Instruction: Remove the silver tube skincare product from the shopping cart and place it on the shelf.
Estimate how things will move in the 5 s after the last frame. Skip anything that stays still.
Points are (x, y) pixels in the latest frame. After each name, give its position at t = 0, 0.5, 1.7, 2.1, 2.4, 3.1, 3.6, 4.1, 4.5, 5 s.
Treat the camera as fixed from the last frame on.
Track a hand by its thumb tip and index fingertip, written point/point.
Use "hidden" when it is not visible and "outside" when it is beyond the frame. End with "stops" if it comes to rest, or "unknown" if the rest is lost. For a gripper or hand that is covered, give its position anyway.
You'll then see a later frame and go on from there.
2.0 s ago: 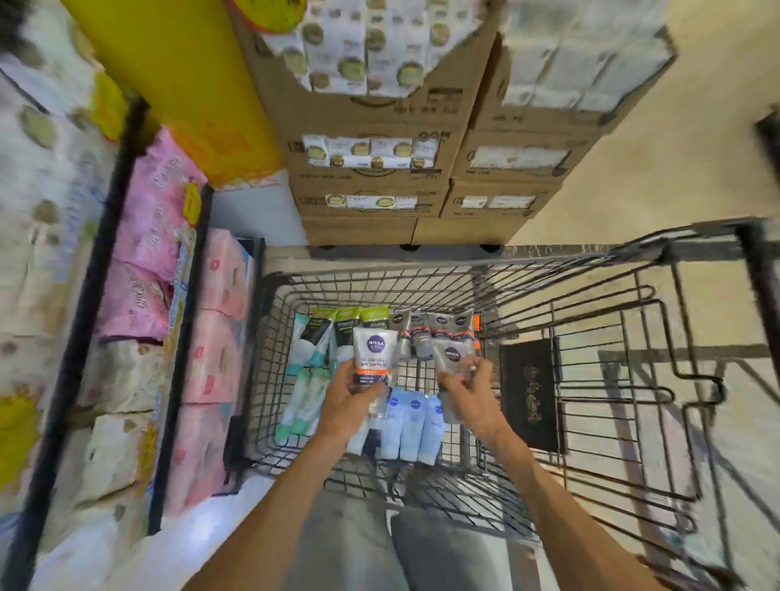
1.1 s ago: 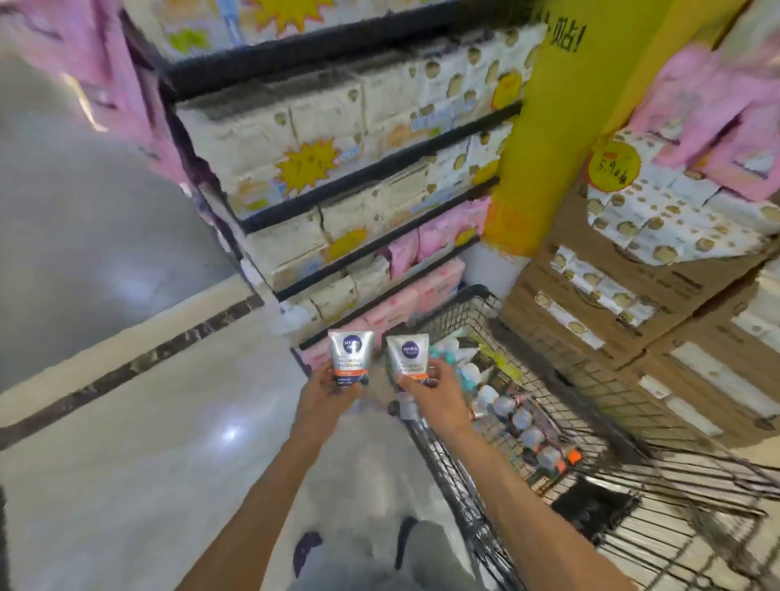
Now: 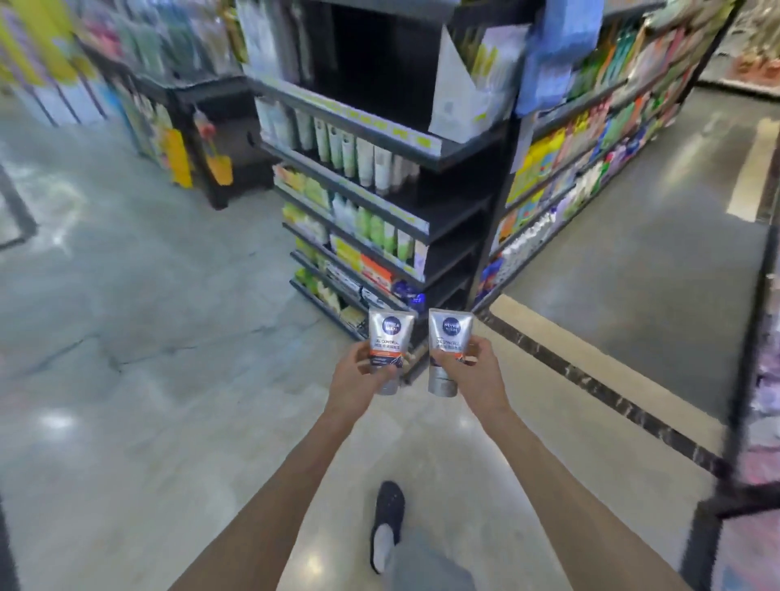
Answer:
silver Nivea Men tube: (389, 345) (340, 229) (374, 185) (373, 186) (372, 186) (371, 182) (404, 173) (412, 178) (416, 174) (414, 182)
silver Nivea Men tube: (447, 347) (382, 221) (419, 176) (425, 174) (430, 171) (395, 161) (395, 161) (395, 161) hidden hidden
left hand: (396, 368)/(379, 347) (344, 248)/(338, 236) (374, 200)/(374, 187) (373, 202)/(373, 187) (373, 205)/(373, 188) (372, 200)/(374, 184) (371, 192)/(374, 182) (368, 202)/(372, 193) stops
right hand: (434, 353)/(457, 343) (375, 226)/(390, 225) (412, 181)/(430, 180) (415, 187)/(434, 182) (422, 180)/(438, 176) (396, 190)/(397, 186) (408, 180)/(411, 176) (408, 195)/(419, 186) (410, 192)/(423, 185) (400, 201)/(422, 189)

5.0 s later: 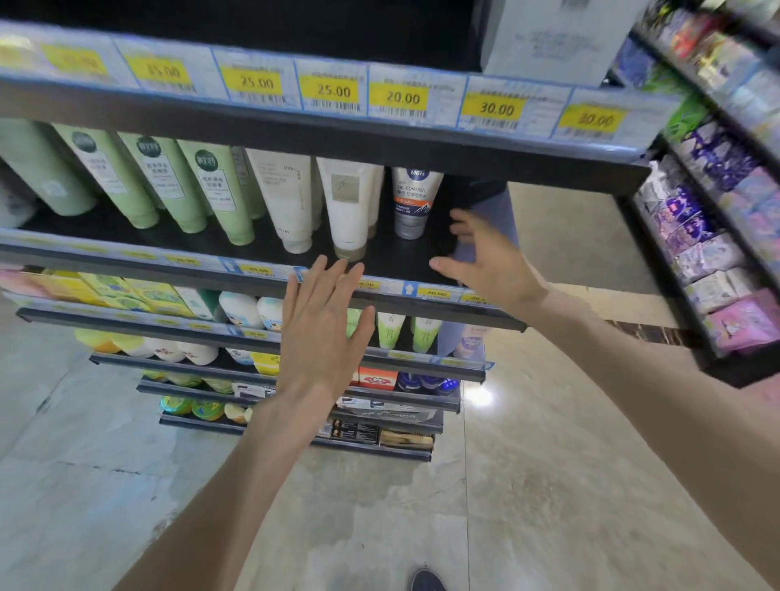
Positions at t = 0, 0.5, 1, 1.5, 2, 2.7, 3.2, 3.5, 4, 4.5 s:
left hand: (366, 304)/(356, 265) (545, 413)/(518, 339) outside unknown
right hand: (433, 265)/(454, 219) (596, 444)/(629, 342) outside unknown

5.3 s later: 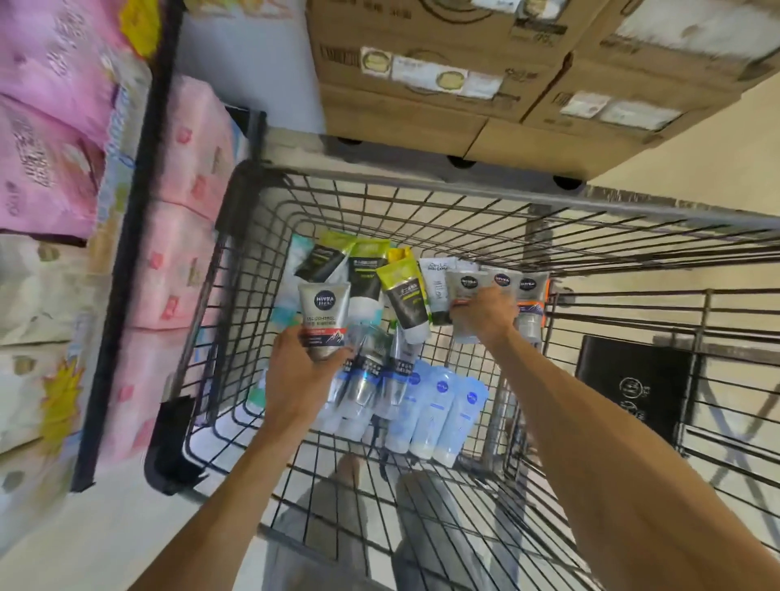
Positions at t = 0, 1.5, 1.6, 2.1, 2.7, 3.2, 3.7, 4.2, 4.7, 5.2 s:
silver Nivea Men tube: (467, 300) outside hidden hidden hidden hidden hidden hidden hidden hidden
right hand: (455, 305)/(478, 303) outside outside unknown

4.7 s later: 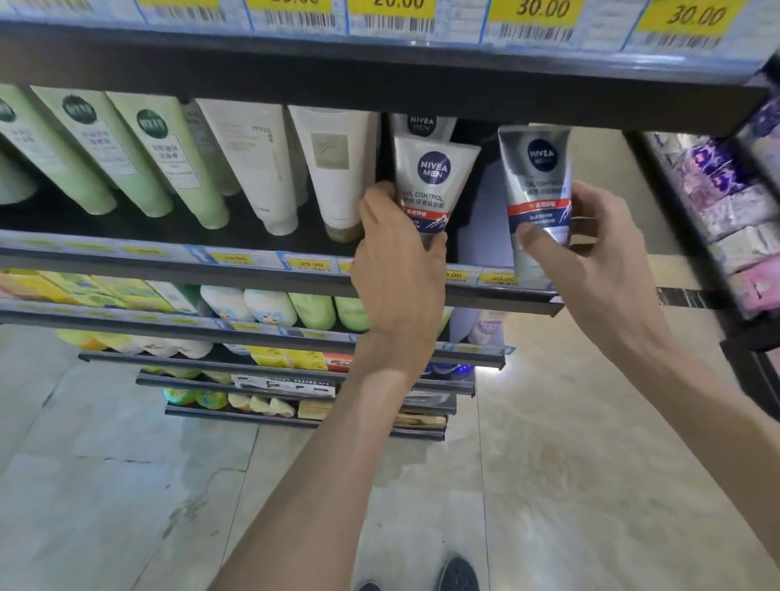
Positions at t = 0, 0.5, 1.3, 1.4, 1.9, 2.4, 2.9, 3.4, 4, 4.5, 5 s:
silver Nivea Men tube: (537, 199) (536, 198) (517, 177) (509, 165) (487, 134) (485, 128) (494, 129) (479, 176) (479, 176) hidden hidden
left hand: (442, 232)/(392, 199) (434, 220)/(384, 196) (422, 259)/(395, 248) (421, 265)/(396, 252) (417, 270)/(390, 263) (417, 270)/(390, 260) (414, 273)/(391, 258) (443, 310)/(416, 249) outside unknown
right hand: (529, 228)/(558, 188) (505, 238)/(553, 193) (492, 217)/(527, 175) (486, 207)/(519, 164) (462, 183)/(497, 140) (463, 176)/(496, 142) (467, 185)/(498, 153) (517, 282)/(560, 197) outside unknown

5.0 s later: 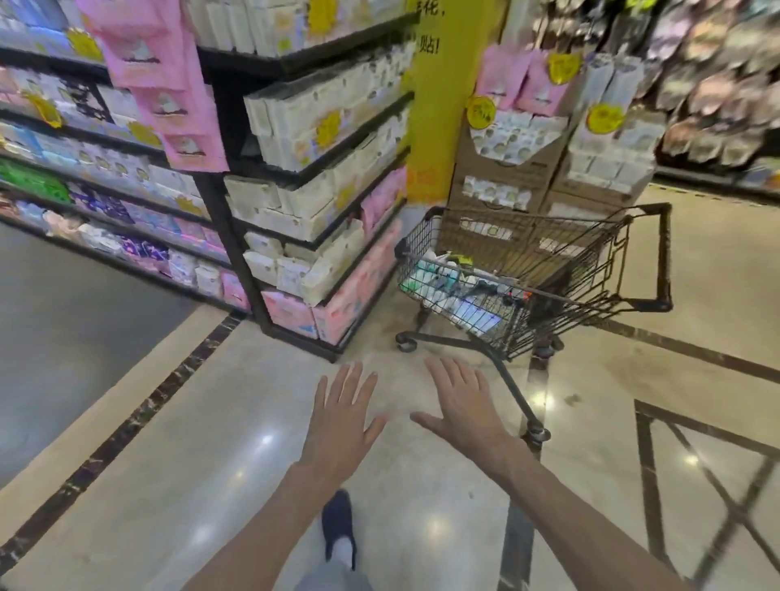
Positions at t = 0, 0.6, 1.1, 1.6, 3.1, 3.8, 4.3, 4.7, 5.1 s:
silver Nivea Men tube: hidden (505, 287) (505, 287) (505, 287) (476, 266) (469, 252) (439, 226) (377, 264) (306, 390)
silver Nivea Men tube: hidden (518, 290) (518, 290) (518, 290) (516, 285) (505, 260) (472, 227) (410, 238) (337, 332)
left hand: (384, 416)/(370, 390) (441, 263)/(437, 251) (484, 220)/(478, 219) (504, 251)/(501, 246) (478, 268)/(470, 260) (475, 254)/(466, 248) (454, 227)/(436, 222) (398, 264)/(377, 265) (340, 382)/(306, 399)
right hand: (410, 414)/(431, 362) (458, 278)/(485, 258) (500, 238)/(519, 223) (513, 255)/(530, 248) (510, 287)/(524, 290) (499, 261)/(506, 268) (467, 232)/(471, 235) (413, 248)/(413, 247) (346, 346)/(342, 337)

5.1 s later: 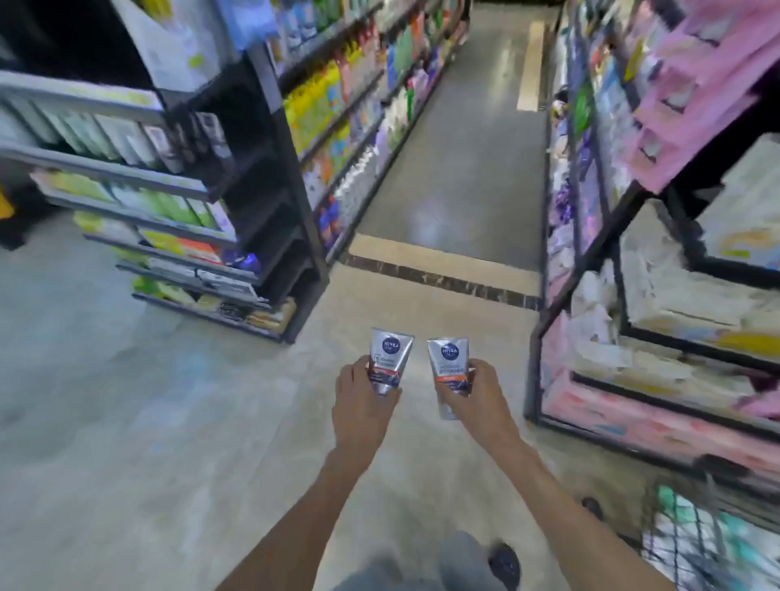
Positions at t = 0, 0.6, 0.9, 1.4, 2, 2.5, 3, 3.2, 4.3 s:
silver Nivea Men tube: (389, 359) (171, 281) (142, 233) (135, 192) (132, 177) (133, 176) (137, 179) (135, 178) (180, 148)
silver Nivea Men tube: (450, 370) (214, 260) (182, 208) (167, 178) (171, 146) (192, 146) (202, 145) (200, 144) (169, 141)
left hand: (397, 389)/(373, 360) (187, 300)/(152, 286) (154, 251)/(125, 239) (142, 207)/(119, 195) (133, 194)/(120, 179) (134, 192)/(121, 175) (137, 197)/(124, 178) (136, 195)/(123, 177) (148, 196)/(150, 164)
right hand: (437, 385)/(449, 380) (208, 276)/(216, 262) (169, 217)/(185, 208) (152, 182)/(170, 177) (168, 153)/(171, 148) (182, 151)/(205, 140) (193, 154)/(213, 140) (190, 154)/(208, 141) (175, 147)/(189, 140)

